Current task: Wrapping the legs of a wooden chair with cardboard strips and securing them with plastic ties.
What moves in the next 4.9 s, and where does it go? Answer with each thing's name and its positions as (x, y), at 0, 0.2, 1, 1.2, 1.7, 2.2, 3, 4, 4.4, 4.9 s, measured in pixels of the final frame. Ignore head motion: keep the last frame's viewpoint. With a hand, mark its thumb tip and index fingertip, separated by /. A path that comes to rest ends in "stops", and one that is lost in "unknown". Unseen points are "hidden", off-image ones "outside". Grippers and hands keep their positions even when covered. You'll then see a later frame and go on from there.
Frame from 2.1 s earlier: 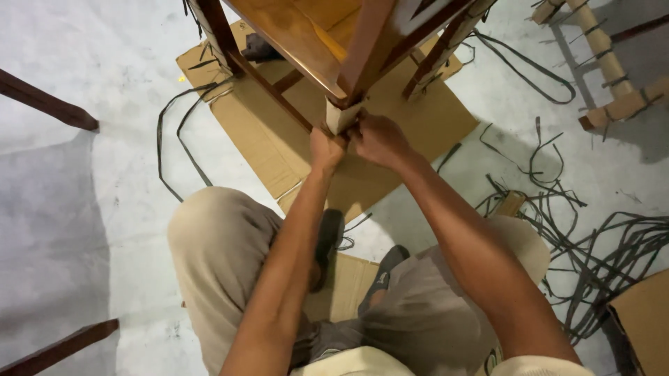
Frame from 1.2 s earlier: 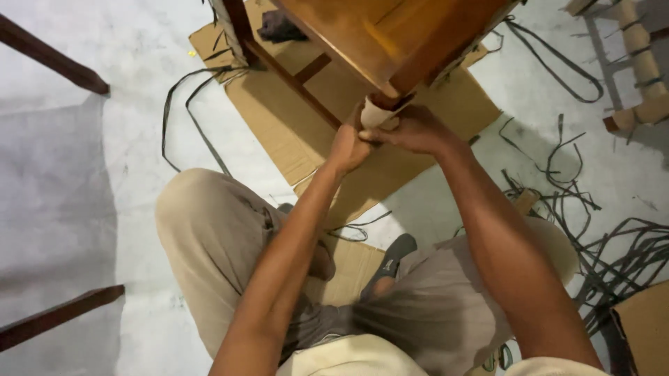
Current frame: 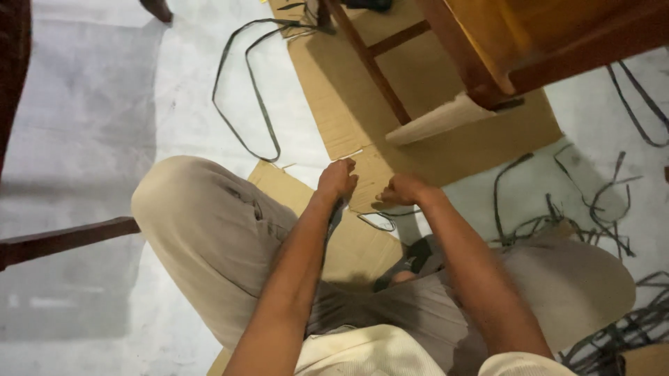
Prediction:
bundle of folded cardboard strips: (556, 232) (556, 232) (556, 232) (543, 223) (546, 215) (495, 155) (483, 175) stops
thin dark plastic tie: hidden hidden hidden hidden hidden hidden hidden hidden (429, 170) (406, 164)
left hand: (356, 178)/(352, 165) (368, 177)/(366, 166) (413, 195)/(416, 186) (415, 195)/(418, 186) (412, 192)/(416, 184) (413, 189)/(417, 182) (413, 190)/(417, 185) (428, 176)/(426, 175) (434, 155)/(431, 166) (410, 156)/(412, 147)
right hand: (378, 200)/(389, 196) (384, 200)/(394, 198) (443, 208)/(454, 209) (467, 227)/(480, 229) (471, 222)/(475, 224) (463, 197)/(478, 191) (507, 239)/(521, 241) (478, 186)/(488, 176) (423, 178)/(430, 176) (407, 172)/(412, 168)

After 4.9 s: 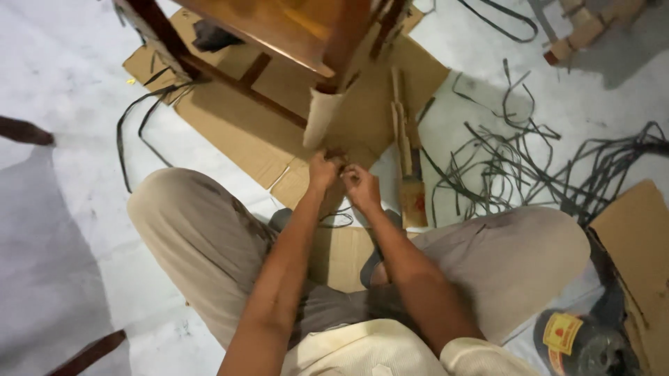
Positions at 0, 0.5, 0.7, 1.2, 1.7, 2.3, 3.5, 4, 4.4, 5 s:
cardboard sleeve: (320, 116) (320, 116) (320, 116) (320, 116) (320, 116) (320, 116) (342, 117) (330, 117) (328, 113) (325, 114)
thin dark plastic tie: (342, 167) (325, 182) (316, 176) (324, 156) (314, 162) (308, 171) (375, 98) (354, 117) (342, 123) (333, 123)
left hand: (343, 158)/(342, 150) (318, 148)/(317, 148) (302, 142)/(305, 143) (311, 145)/(315, 144) (301, 145)/(309, 149) (278, 144)/(295, 154) (350, 129)/(316, 86) (335, 134)/(319, 99) (326, 130)/(318, 93) (305, 118)/(307, 81)
right hand: (345, 175)/(347, 169) (327, 209)/(332, 214) (328, 229)/(331, 227) (341, 161)/(340, 157) (321, 170)/(319, 175) (312, 175)/(311, 176) (378, 96)/(378, 97) (346, 120)/(346, 104) (326, 130)/(332, 105) (321, 125)/(328, 94)

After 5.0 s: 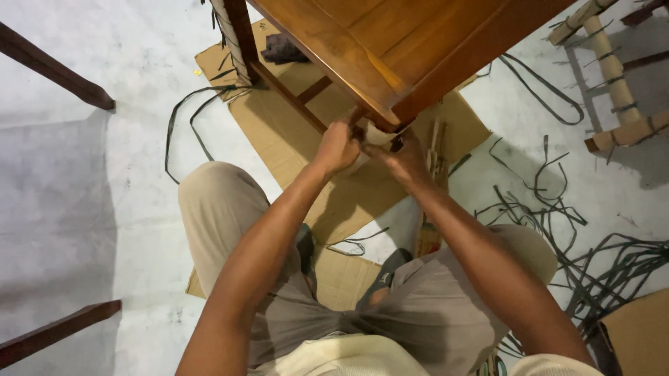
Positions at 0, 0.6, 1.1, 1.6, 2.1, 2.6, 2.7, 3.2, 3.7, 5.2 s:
thin dark plastic tie: (378, 147) (366, 132) (369, 139) (380, 144) (385, 144) (381, 147) (381, 147) (374, 143) stops
left hand: (354, 136)/(365, 104) (356, 129)/(361, 119) (378, 146)/(359, 137) (376, 149)/(359, 136) (378, 148)/(363, 136) (377, 153)/(362, 147) (375, 152)/(362, 147) (367, 145)/(355, 136) (369, 147)/(361, 139) (373, 144)/(354, 136)
right hand: (367, 146)/(381, 119) (366, 143)/(382, 117) (366, 144)/(380, 123) (377, 153)/(388, 133) (392, 151)/(401, 136) (396, 147)/(394, 141) (394, 147)/(391, 143) (384, 148)/(385, 139) (383, 149)/(398, 140) (387, 144)/(403, 124)

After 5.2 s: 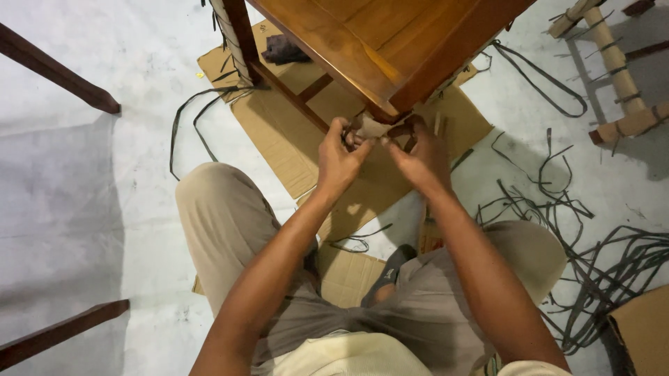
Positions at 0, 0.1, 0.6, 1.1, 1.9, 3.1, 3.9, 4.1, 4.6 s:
left hand: (372, 140)/(352, 132) (366, 139)/(353, 132) (360, 140)/(365, 140) (375, 147)/(372, 145) (371, 150)/(368, 152) (384, 178)/(378, 172) (375, 149)/(373, 157) (371, 146)/(366, 155) (365, 150)/(361, 151)
right hand: (385, 140)/(401, 119) (384, 141)/(399, 120) (374, 129)/(392, 112) (382, 133)/(400, 113) (404, 137)/(402, 131) (379, 146)/(376, 148) stops

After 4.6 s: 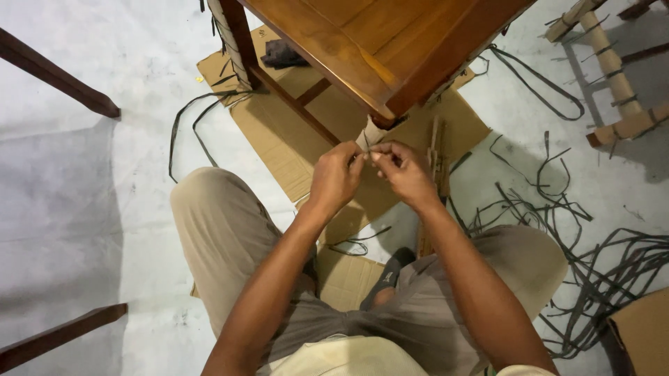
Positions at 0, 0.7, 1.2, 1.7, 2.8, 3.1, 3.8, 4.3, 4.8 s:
left hand: (363, 155)/(359, 155) (362, 148)/(358, 149) (361, 144)/(364, 151) (359, 145)/(366, 148) (361, 166)/(357, 162) (357, 161)/(354, 156) (344, 142)/(342, 137) (362, 153)/(359, 154) (352, 132)/(350, 137)
right hand: (375, 154)/(371, 154) (370, 158)/(371, 149) (371, 154)/(372, 148) (373, 148)/(373, 148) (377, 160)/(373, 153) (376, 160)/(375, 153) (376, 160)/(375, 153) (375, 158)/(374, 151) (394, 143)/(392, 138)

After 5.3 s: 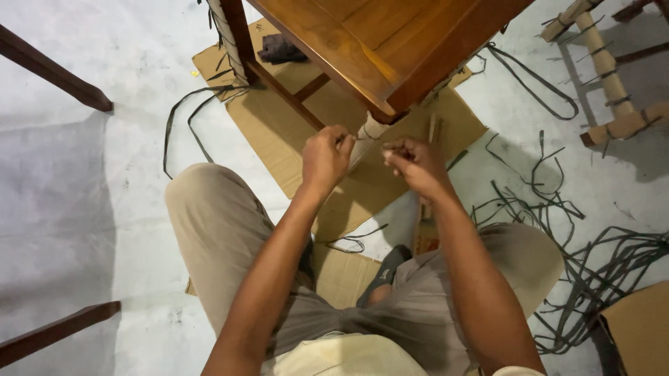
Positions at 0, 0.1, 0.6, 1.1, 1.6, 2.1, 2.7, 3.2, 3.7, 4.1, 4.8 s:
left hand: (352, 135)/(347, 135) (355, 144)/(351, 142) (362, 154)/(362, 150) (361, 139)/(363, 148) (365, 140)/(366, 150) (364, 143)/(367, 150) (364, 144)/(368, 146) (365, 149)/(364, 142) (367, 145)/(364, 142) (356, 126)/(357, 129) (358, 114)/(357, 122)
right hand: (387, 154)/(387, 151) (380, 154)/(377, 149) (375, 156)/(369, 145) (371, 156)/(371, 150) (374, 157)/(372, 154) (377, 151)/(379, 146) (375, 151)/(372, 147) (372, 154)/(371, 148) (373, 154)/(370, 150) (385, 153)/(388, 150) (378, 162)/(382, 162)

